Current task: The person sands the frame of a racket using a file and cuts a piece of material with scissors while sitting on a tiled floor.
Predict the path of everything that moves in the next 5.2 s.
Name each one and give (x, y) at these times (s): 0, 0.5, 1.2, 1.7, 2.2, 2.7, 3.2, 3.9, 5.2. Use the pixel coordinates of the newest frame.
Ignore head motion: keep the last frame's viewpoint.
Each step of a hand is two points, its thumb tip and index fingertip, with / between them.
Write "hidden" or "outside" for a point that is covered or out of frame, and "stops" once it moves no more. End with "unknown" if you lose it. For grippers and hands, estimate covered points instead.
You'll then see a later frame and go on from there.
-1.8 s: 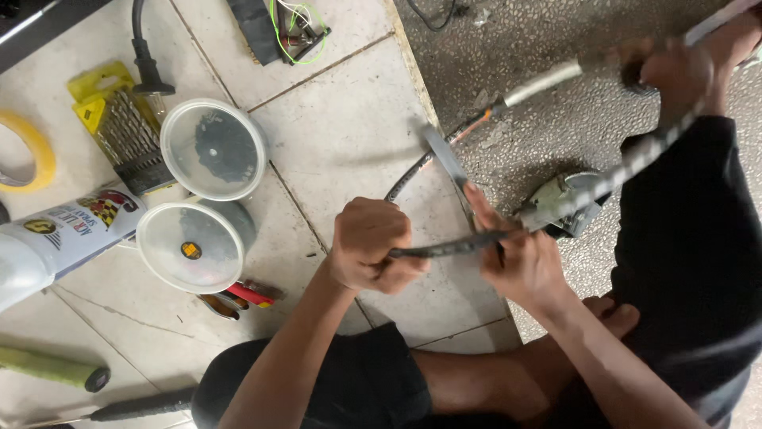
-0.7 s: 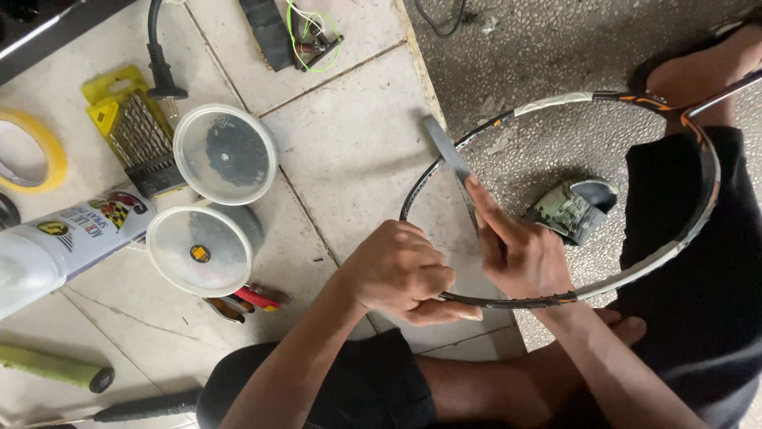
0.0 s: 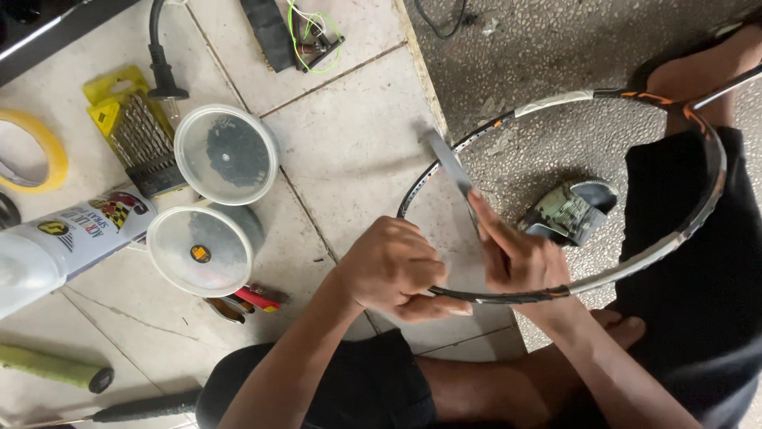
unstrung badminton racket: (577, 191) (564, 166) (470, 101) (467, 99) (466, 92) (461, 120) (454, 132) (453, 133) (458, 117)
flat metal file: (461, 181) (452, 173) (637, 115) (625, 108) (597, 138) (484, 196) (481, 186) stops
left hand: (468, 311)/(411, 290) (464, 293)/(399, 280) (333, 149)/(345, 208) (452, 199)/(461, 178) (455, 192)/(456, 194) (454, 194)/(462, 189) stops
right hand: (493, 235)/(473, 197) (488, 219)/(459, 183) (527, 166)/(557, 184) (529, 160)/(561, 172) (577, 202)/(552, 199) (490, 220)/(499, 221) (494, 212)/(499, 216) (499, 220)/(507, 239) (505, 227)/(505, 240)

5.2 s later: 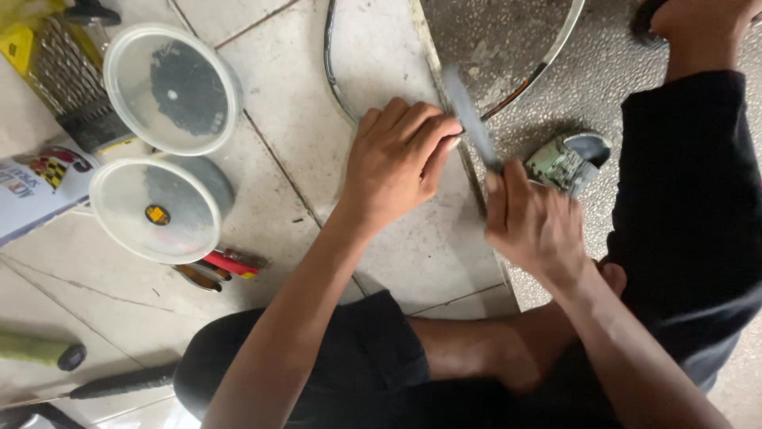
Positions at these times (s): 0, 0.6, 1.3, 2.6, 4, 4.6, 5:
unstrung badminton racket: (452, 42) (456, 38) (460, 24) (464, 12) (464, 28) stops
flat metal file: (479, 133) (483, 139) (494, 158) (502, 180) (496, 184) (490, 157) (493, 155)
right hand: (501, 175)/(500, 190) (501, 176)/(507, 193) (521, 188)/(516, 212) (512, 233)/(529, 249) (510, 229)/(520, 261) (502, 204)/(512, 227) (501, 208)/(514, 228)

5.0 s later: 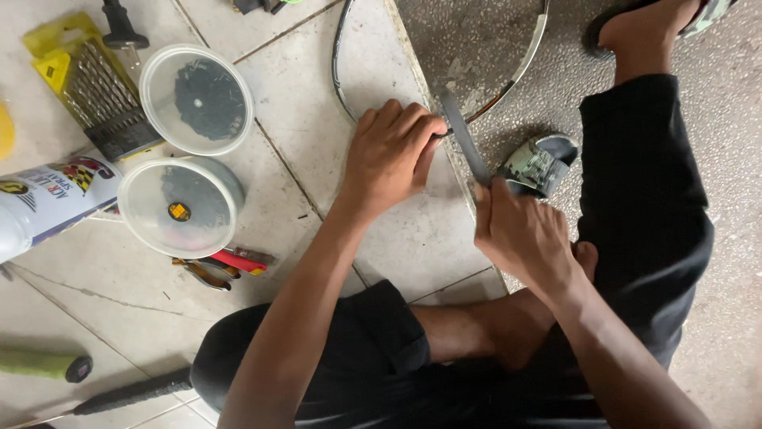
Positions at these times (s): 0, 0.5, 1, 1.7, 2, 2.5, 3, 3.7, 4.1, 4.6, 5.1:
unstrung badminton racket: (441, 45) (439, 48) (438, 49) (438, 37) (440, 35) (443, 41) (444, 35) (629, 137) (572, 143) (534, 164) (519, 146)
flat metal file: (470, 149) (468, 160) (467, 138) (467, 153) (477, 171) (472, 161) (524, 180) outside outside (603, 136) (442, 136)
left hand: (433, 137)/(438, 133) (434, 138)/(436, 134) (434, 135)/(435, 133) (434, 139)/(435, 134) (434, 140)/(437, 133) (435, 143)/(436, 137) (435, 143)/(438, 137) (510, 214)/(502, 202) (487, 235)/(475, 228) (424, 157)/(423, 159) (398, 123)/(408, 133)
right hand: (481, 194)/(494, 213) (480, 201)/(491, 221) (477, 176)/(490, 197) (482, 183)/(492, 217) (484, 213)/(505, 241) (482, 199)/(503, 228) (540, 220)/(534, 216) (605, 139)/(664, 168) (586, 152)/(649, 169) (583, 211)/(594, 174) (468, 191)/(446, 155)

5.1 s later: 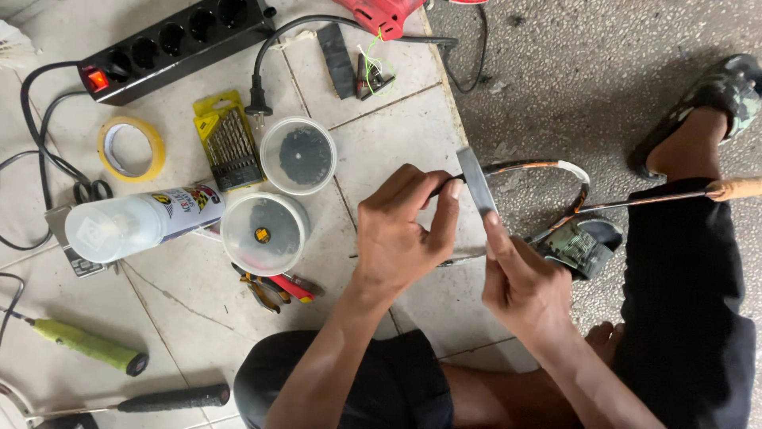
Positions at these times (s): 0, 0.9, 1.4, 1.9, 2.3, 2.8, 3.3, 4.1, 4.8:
unstrung badminton racket: (542, 209) (552, 214) (574, 214) (571, 222) (559, 218) (543, 206) (531, 215) (534, 226) (533, 226)
flat metal file: (482, 200) (499, 222) (605, 281) (504, 205) (593, 307) (488, 208) (565, 320) (575, 336) (596, 330)
left hand: (448, 182)/(455, 190) (463, 205)/(468, 208) (497, 253)/(497, 242) (494, 262)/(497, 262) (491, 268)/(486, 264) (482, 260)/(482, 258) (487, 275)/(484, 280) (518, 308)/(515, 302) (508, 313)/(509, 310)
right hand: (502, 250)/(485, 215) (515, 279)/(507, 243) (601, 354)/(619, 316) (541, 294)/(521, 237) (607, 378)/(594, 334) (519, 290)/(505, 244) (577, 390)/(577, 355) (587, 400)/(589, 368) (601, 400)/(605, 361)

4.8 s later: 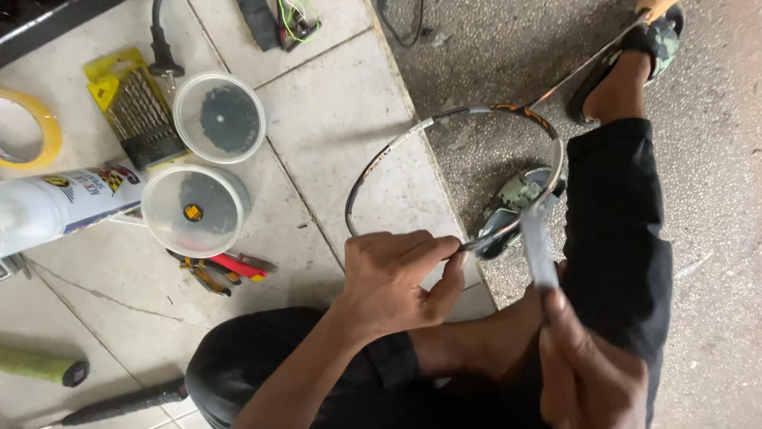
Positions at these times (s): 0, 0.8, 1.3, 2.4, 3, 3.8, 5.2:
unstrung badminton racket: (476, 167) (459, 160) stops
flat metal file: (543, 265) (536, 261) (449, 187) (490, 283) (518, 277) (540, 265) (451, 207)
left hand: (458, 258)/(459, 256) (434, 247)/(436, 248) (449, 250)/(448, 253) (453, 256)/(448, 265) (452, 256)/(445, 265) stops
right hand: (550, 329)/(551, 292) (541, 322)/(549, 292) (484, 258)/(470, 214) (510, 329)/(502, 305) (530, 332)/(527, 298) (551, 323)/(552, 291) (491, 266)/(473, 233)

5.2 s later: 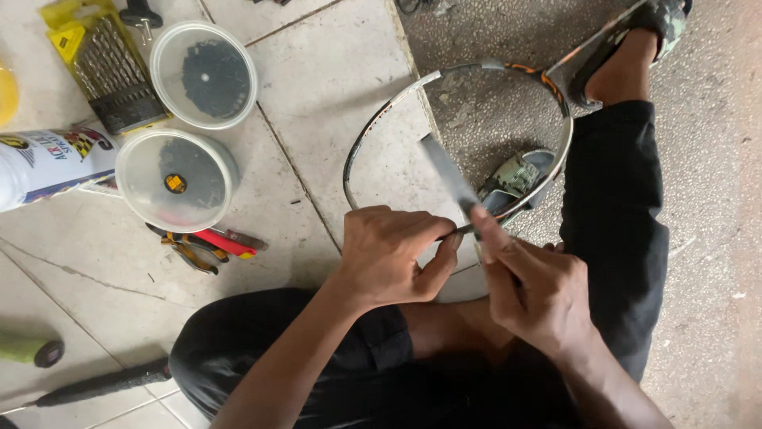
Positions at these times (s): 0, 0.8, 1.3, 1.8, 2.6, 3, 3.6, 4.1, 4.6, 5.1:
unstrung badminton racket: (470, 137) (465, 145) (463, 141) (466, 145) (522, 211) (536, 181) (534, 148) (533, 153) (537, 157) (529, 171)
flat metal file: (457, 185) (462, 213) (492, 267) (457, 191) (644, 129) (585, 111) (451, 194) (544, 208) (441, 154) (509, 259)
left hand: (454, 236)/(446, 243) (457, 241)/(436, 256) (454, 240)/(439, 250) (459, 239)/(445, 253) (444, 291)/(442, 274) (443, 233)/(443, 230) (420, 195)/(416, 216) (433, 210)/(437, 204) (443, 226)/(443, 233) (457, 243)/(450, 242)
right hand: (495, 247)/(480, 212) (489, 268)/(475, 231) (515, 322)/(504, 287) (490, 252)/(476, 210) (566, 230)/(571, 215) (540, 188)/(547, 177) (478, 255)/(470, 222) (547, 284)/(558, 242) (493, 245)/(469, 186) (538, 325)/(521, 296)

